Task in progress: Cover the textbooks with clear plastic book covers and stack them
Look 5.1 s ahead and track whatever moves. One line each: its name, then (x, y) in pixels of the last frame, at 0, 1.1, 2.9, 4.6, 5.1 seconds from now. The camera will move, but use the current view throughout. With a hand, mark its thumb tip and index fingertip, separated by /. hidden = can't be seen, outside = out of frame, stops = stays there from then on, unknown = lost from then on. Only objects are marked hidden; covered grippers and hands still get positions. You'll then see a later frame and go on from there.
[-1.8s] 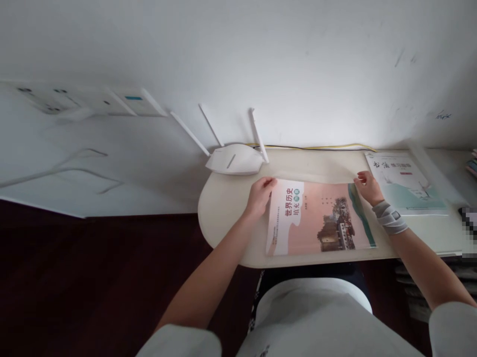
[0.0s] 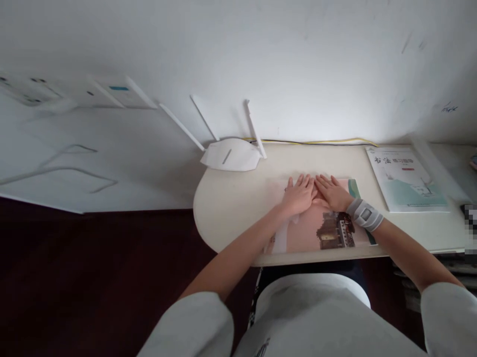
pink history textbook in clear cover: (320, 216) (321, 218) (402, 176) (419, 186) (419, 186)
left hand: (316, 191)/(314, 180) (319, 261)/(326, 268) (388, 184)/(378, 170) (338, 183)/(334, 180) (289, 189)/(281, 169)
right hand: (314, 200)/(312, 182) (315, 192)/(316, 185) (416, 169)/(418, 170) unknown

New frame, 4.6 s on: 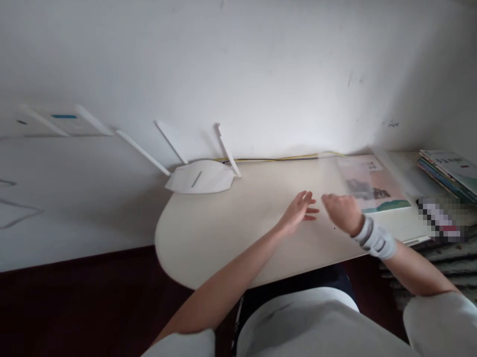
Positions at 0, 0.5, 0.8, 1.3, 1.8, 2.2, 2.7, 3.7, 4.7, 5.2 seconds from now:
clear plastic book cover: hidden (303, 203) (304, 204) (309, 208) (304, 215) (293, 216) (265, 228) (274, 220) (305, 212) (305, 212)
white textbook with round emblem: (455, 167) (455, 167) (455, 167) (455, 167) (455, 167) (455, 167) (455, 167) (448, 163) (368, 188) (233, 229)
left hand: (311, 194)/(308, 191) (265, 206)/(257, 187) (293, 230)/(298, 219) (302, 250)/(305, 237) (303, 266)/(301, 250) (318, 258)/(307, 233) (214, 273)/(184, 261) (309, 264)/(309, 238) (294, 237)/(289, 211) (220, 226)/(221, 212)

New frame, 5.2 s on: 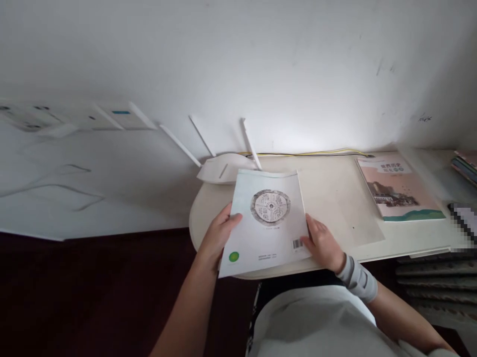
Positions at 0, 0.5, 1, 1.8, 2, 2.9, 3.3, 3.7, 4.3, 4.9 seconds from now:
clear plastic book cover: (324, 206) (324, 206) (324, 206) (324, 206) (324, 206) (324, 206) (324, 206) (342, 201) (349, 202) (347, 195)
white textbook with round emblem: (267, 219) (264, 214) (266, 215) (265, 215) (266, 215) (318, 195) (302, 198) (302, 199) (310, 205) (322, 207)
right hand: (303, 238)/(302, 218) (299, 249)/(299, 226) (298, 250)/(299, 229) (298, 251)/(298, 230) (298, 251)/(298, 230) (332, 199)/(330, 210) (342, 220)/(348, 205) (349, 217)/(345, 207) (353, 213)/(349, 203) (344, 219)/(348, 204)

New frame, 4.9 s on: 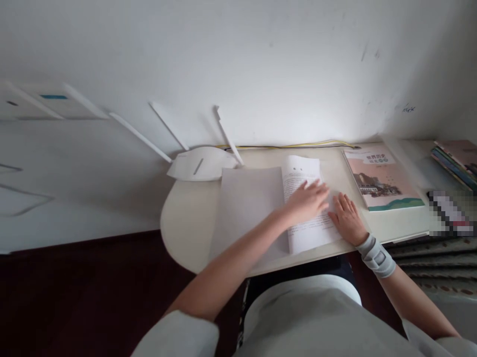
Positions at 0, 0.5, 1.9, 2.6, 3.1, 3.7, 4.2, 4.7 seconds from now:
clear plastic book cover: (332, 188) (333, 187) (337, 202) (335, 204) (334, 200) (334, 199) (330, 197) (333, 207)
left hand: (328, 207)/(330, 194) (323, 199)/(316, 179) (323, 213)/(321, 187) (331, 198)/(322, 179) (330, 200)/(322, 181) (343, 219)/(331, 191) (343, 229)/(334, 199) (330, 225)/(331, 203)
right hand: (331, 212)/(334, 197) (334, 210)/(335, 196) (332, 168)/(330, 172) (329, 191)/(332, 177) (353, 215)/(344, 199) (350, 214)/(344, 201) (340, 211)/(338, 201) (329, 192)/(335, 181)

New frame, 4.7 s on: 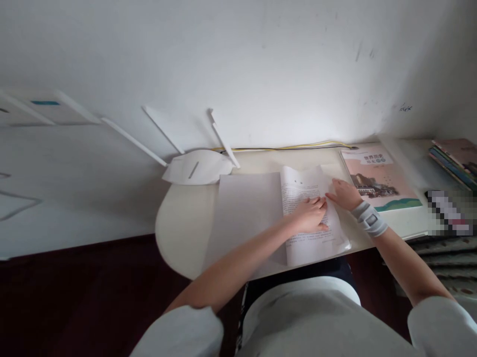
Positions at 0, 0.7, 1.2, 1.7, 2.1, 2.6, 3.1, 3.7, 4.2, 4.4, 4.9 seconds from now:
clear plastic book cover: (330, 210) (331, 209) (331, 210) (343, 201) (343, 201) (267, 225) (271, 221) (265, 227) (262, 229) (263, 227) (265, 226)
left hand: (327, 229)/(329, 206) (326, 190)/(325, 177) (324, 185)/(323, 172) (271, 234)/(266, 214) (242, 225)/(237, 211) (202, 216)/(196, 206) (220, 233)/(216, 208) (203, 239)/(196, 216) (196, 237)/(198, 219) (199, 237)/(201, 221) (319, 257)/(323, 241)
right hand: (327, 194)/(332, 184) (327, 173)/(328, 171) (324, 182)/(326, 180) (331, 229)/(332, 211) (310, 238)/(314, 216) (308, 236)/(313, 214) (309, 236)/(314, 214) (310, 239)/(314, 216) (302, 257)/(306, 231) (299, 273)/(312, 234) (354, 232)/(350, 215)

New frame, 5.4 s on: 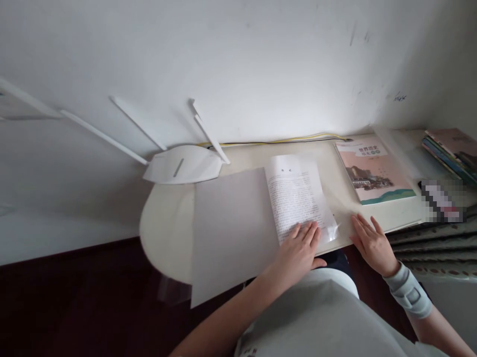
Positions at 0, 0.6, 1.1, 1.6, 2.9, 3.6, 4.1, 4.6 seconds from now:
clear plastic book cover: (261, 223) (265, 220) (267, 217) (269, 218) (267, 221) (267, 221) (264, 222) (269, 203)
white textbook with round emblem: (274, 211) (282, 210) (282, 209) (287, 208) (286, 210) (287, 209) (288, 211) hidden
left hand: (326, 263)/(321, 231) (343, 261)/(340, 230) (205, 221)/(197, 207) (203, 224)/(197, 211) (313, 262)/(306, 226) (316, 251)/(319, 231) (297, 233)/(289, 208) (205, 229)/(206, 214)
right hand: (353, 236)/(351, 216) (352, 233)/(350, 214) (300, 204)/(300, 188) (308, 207)/(309, 188) (352, 198)/(349, 192) (362, 205)/(355, 199) (360, 188)/(334, 187) unknown

